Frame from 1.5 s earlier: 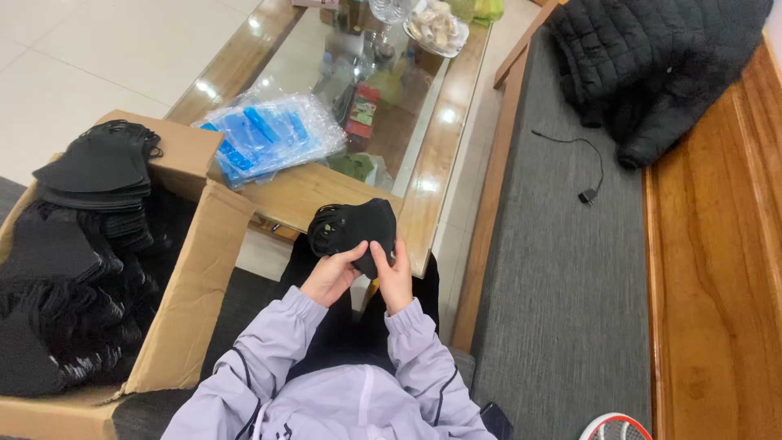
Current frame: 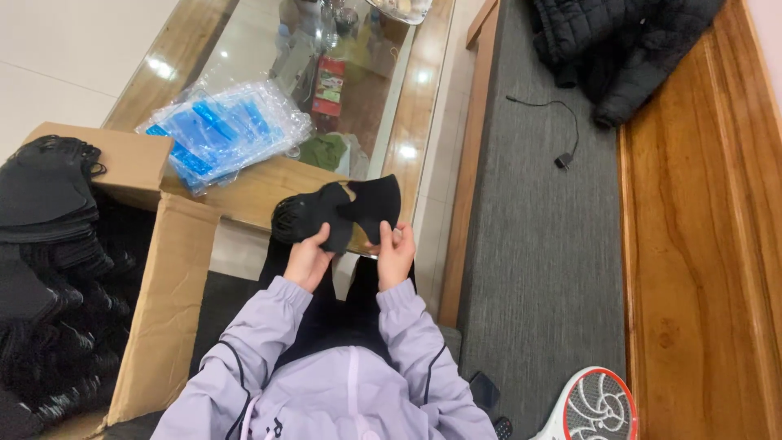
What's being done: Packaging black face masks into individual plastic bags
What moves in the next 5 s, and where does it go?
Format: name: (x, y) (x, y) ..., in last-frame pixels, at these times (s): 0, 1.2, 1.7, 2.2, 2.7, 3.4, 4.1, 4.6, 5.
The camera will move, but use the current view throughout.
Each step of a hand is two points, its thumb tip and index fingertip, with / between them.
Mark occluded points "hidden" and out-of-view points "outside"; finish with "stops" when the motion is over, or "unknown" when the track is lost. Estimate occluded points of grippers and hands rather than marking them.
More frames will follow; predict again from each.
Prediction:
stack of black face masks: (313, 218) (309, 219) (325, 233) (325, 231) (317, 230) (312, 233) (302, 225) (306, 226) (320, 228)
black face mask: (374, 204) (380, 222) (380, 222) (380, 222) (380, 222) (380, 222) hidden hidden hidden
black face mask: hidden hidden hidden hidden hidden (342, 230) (379, 216) stops
left hand: (328, 223)/(321, 215) (322, 227)/(315, 212) (341, 241)/(327, 222) (342, 245)/(325, 229) (341, 241)/(323, 226) (344, 248)/(329, 229) (319, 242)/(310, 229) (323, 240)/(314, 227) (339, 243)/(324, 225)
right hand: (384, 224)/(388, 227) (371, 238)/(373, 217) (368, 241)/(372, 218) (354, 249)/(376, 220) (350, 253)/(358, 237) (358, 246)/(362, 239) (390, 228)/(392, 231) (387, 232)/(400, 223) (368, 236)/(367, 225)

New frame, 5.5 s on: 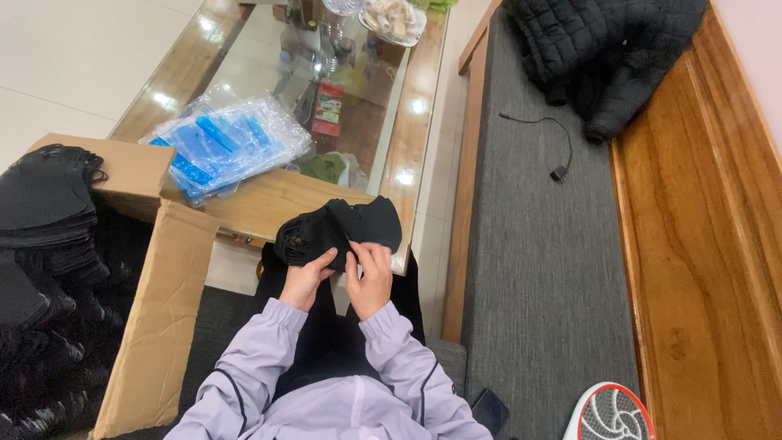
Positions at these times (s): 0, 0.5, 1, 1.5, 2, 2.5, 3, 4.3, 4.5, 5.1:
black face mask: (337, 227) (345, 228) (379, 220) (379, 227) (382, 227) (382, 227) (382, 227) (382, 227) (382, 227) hidden
black face mask: hidden hidden hidden hidden hidden hidden hidden (337, 216) (336, 219) (370, 219)
left hand: (340, 249)/(327, 235) (343, 244)/(328, 226) (327, 248)/(321, 234) (325, 238)/(316, 225) (322, 237)/(312, 225) (323, 234)/(314, 220) (331, 237)/(318, 224) (335, 239)/(323, 223) (336, 241)/(323, 222) (326, 243)/(315, 226)
right hand: (350, 254)/(349, 242) (362, 245)/(362, 242) (391, 235)/(391, 235) (392, 239)/(402, 237) (368, 244)/(369, 223) (370, 244)/(373, 221) (351, 236)/(362, 209) (345, 241)/(346, 232) (349, 238)/(352, 231) (385, 230)/(391, 228)

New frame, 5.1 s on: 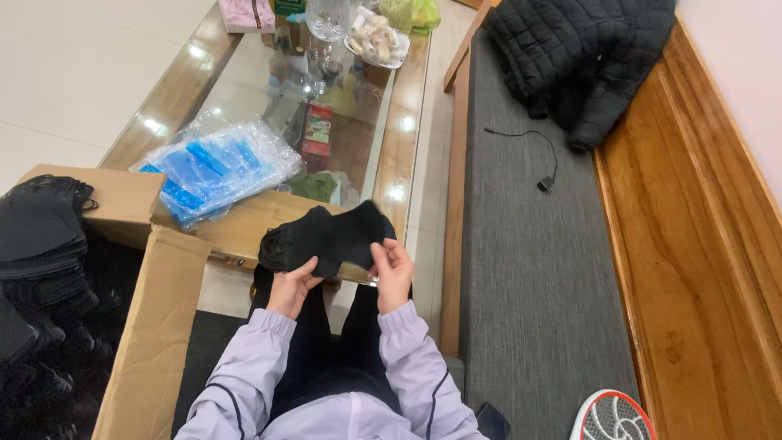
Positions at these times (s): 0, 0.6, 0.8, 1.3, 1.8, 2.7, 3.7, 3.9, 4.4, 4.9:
black face mask: hidden hidden hidden hidden hidden hidden (348, 232) (368, 234) stops
right hand: (375, 245)/(381, 242) (385, 255)/(403, 246) (368, 258)/(376, 237) (360, 261)/(369, 239) (359, 262)/(367, 237) (324, 262)/(338, 231) (366, 246)/(369, 242) (379, 247)/(381, 247) (380, 254)/(394, 234) (362, 259)/(370, 235)

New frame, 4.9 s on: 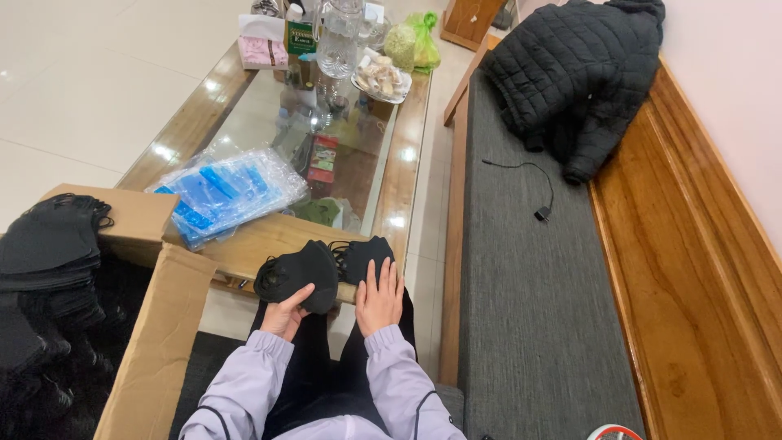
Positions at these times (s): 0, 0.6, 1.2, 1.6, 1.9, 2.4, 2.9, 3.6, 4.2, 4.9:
black face mask: hidden hidden hidden hidden (316, 276) (312, 272) (367, 256) (370, 263) stops
left hand: (313, 287)/(300, 269) (318, 281)/(306, 269) (324, 289)/(311, 273) (325, 288)/(313, 271) (329, 289)/(317, 273) (319, 285)/(307, 272) (309, 283)/(298, 268) (311, 287)/(299, 269) (310, 290)/(298, 272) (314, 284)/(304, 269)
right hand: (362, 282)/(371, 259) (360, 278)/(369, 255) (327, 290)/(344, 259) (320, 277)/(335, 241) (324, 268)/(327, 263) (327, 288)/(326, 282) (378, 273)/(379, 276) (379, 281)/(396, 270) (379, 279)/(390, 269) (373, 278)/(386, 263)

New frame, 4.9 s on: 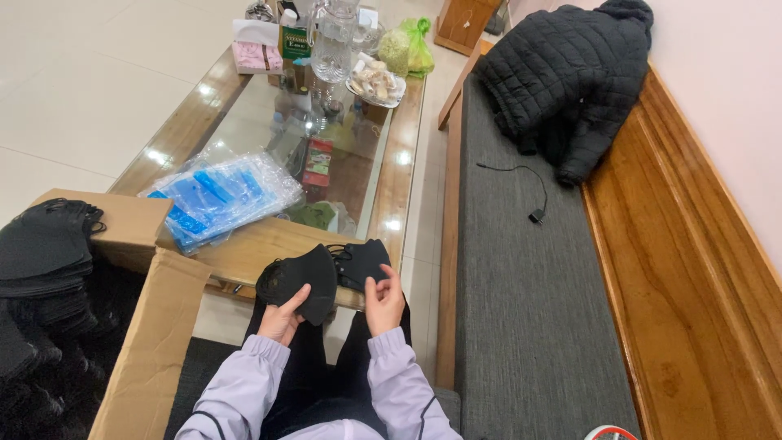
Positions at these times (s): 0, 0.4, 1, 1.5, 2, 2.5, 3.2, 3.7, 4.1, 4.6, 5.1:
black face mask: hidden hidden (321, 269) (317, 267) (364, 263) stops
right hand: (369, 280)/(382, 265) (323, 290)/(340, 257) (322, 292)/(322, 282) (336, 284)/(335, 278) (377, 277)/(381, 277) (375, 282)/(393, 273) (373, 283)/(388, 272) (331, 288)/(342, 271) (324, 295)/(344, 264) (322, 293)/(326, 289) (324, 299)/(319, 296)

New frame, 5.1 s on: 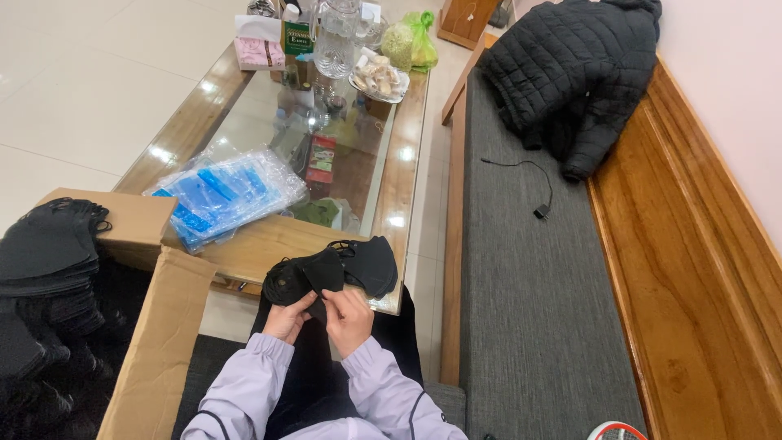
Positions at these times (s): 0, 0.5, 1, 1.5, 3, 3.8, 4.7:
black face mask: (323, 271) (320, 268) (321, 272) (331, 269) (367, 262) (368, 263) (374, 259)
right hand: (327, 296)/(322, 294) (329, 289)/(326, 269) (324, 271)/(325, 249) (328, 280)/(331, 275) (381, 276)/(397, 267) (380, 277)/(400, 265) (336, 275)/(344, 246)

